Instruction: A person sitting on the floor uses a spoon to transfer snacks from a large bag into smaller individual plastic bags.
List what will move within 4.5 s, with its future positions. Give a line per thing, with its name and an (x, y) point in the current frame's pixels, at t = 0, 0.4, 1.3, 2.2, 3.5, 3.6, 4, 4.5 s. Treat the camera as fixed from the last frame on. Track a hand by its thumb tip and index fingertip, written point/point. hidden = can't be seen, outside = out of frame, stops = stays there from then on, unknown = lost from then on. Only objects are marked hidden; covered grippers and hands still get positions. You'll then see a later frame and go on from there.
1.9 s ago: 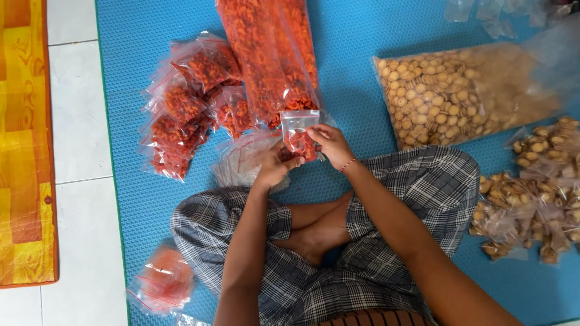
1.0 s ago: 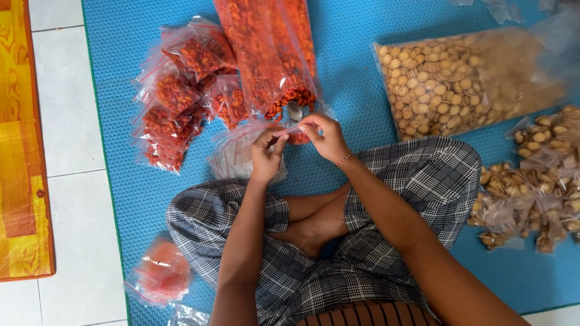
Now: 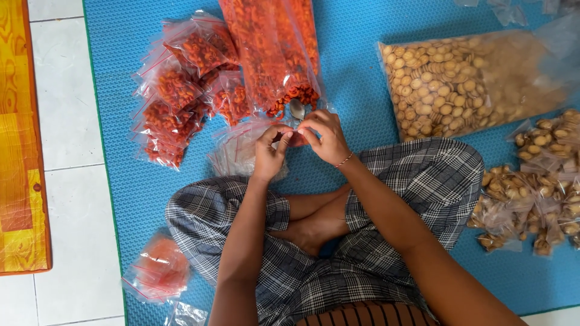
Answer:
small zip bag filled with orange snacks: (295, 139) (296, 140) (296, 136) (293, 133) (292, 138) (294, 143) (243, 124) (224, 94)
left hand: (293, 132)/(293, 130) (294, 133)/(295, 131) (289, 130)/(291, 129) (285, 128)/(287, 127) (276, 124)/(270, 126) (287, 130)/(274, 132) (247, 130)/(214, 111) (220, 102)/(210, 85)

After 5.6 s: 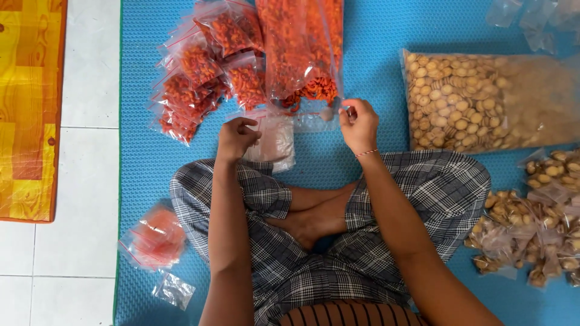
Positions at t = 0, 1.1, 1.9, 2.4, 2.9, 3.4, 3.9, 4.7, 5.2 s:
metal spoon: (337, 111) (313, 122) (323, 130) (320, 134) (317, 137) (322, 133) (320, 134) (320, 115) (318, 121)
small clear zip bag: (258, 125) (243, 118) (301, 137) (308, 144) (303, 142) (304, 138) (303, 138) (288, 142) (290, 138)
left hand: (258, 136)/(256, 125) (242, 115)/(236, 117) (320, 158)/(301, 128) (321, 162)/(313, 123) (312, 152)/(302, 133) (312, 148)/(301, 131) (313, 150)/(305, 122) (295, 149)/(286, 134) (297, 145)/(287, 133)
right hand: (341, 113)/(344, 106) (307, 133)/(312, 117) (315, 132)/(314, 130) (308, 138)/(310, 139) (305, 151)/(308, 146) (311, 138)/(315, 137) (311, 137)/(311, 133) (344, 116)/(338, 116) (345, 123)/(337, 121)

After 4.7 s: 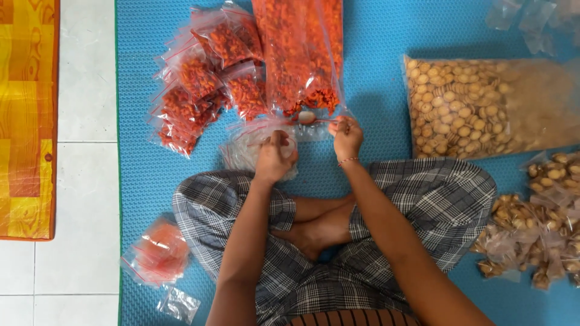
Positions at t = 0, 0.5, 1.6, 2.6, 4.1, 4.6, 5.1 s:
metal spoon: (320, 119) (318, 124) (332, 119) (321, 125) (323, 120) (329, 115) (328, 114)
right hand: (344, 119)/(338, 118) (345, 126)/(337, 124) (348, 117)/(343, 119) (359, 116)/(344, 120) (330, 131)/(328, 125) (339, 122)/(340, 116) (356, 117)/(348, 115)

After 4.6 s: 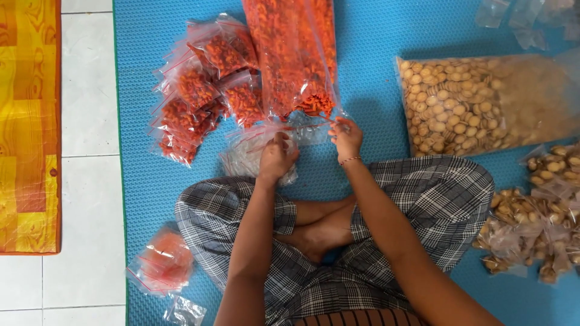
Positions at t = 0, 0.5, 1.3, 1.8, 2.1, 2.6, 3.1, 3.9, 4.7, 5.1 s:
metal spoon: (326, 118) (325, 117) (309, 131) (322, 120) (313, 119) (319, 122) (319, 121) (313, 119) (311, 120) (304, 135)
right hand: (336, 124)/(337, 119) (353, 118)/(344, 117) (328, 125)/(320, 129) (339, 120)/(336, 120) (333, 121)/(328, 119) (351, 114)/(338, 118) (343, 117)/(333, 119) (332, 122)/(327, 120) (342, 114)/(329, 116) (310, 132)/(304, 135)

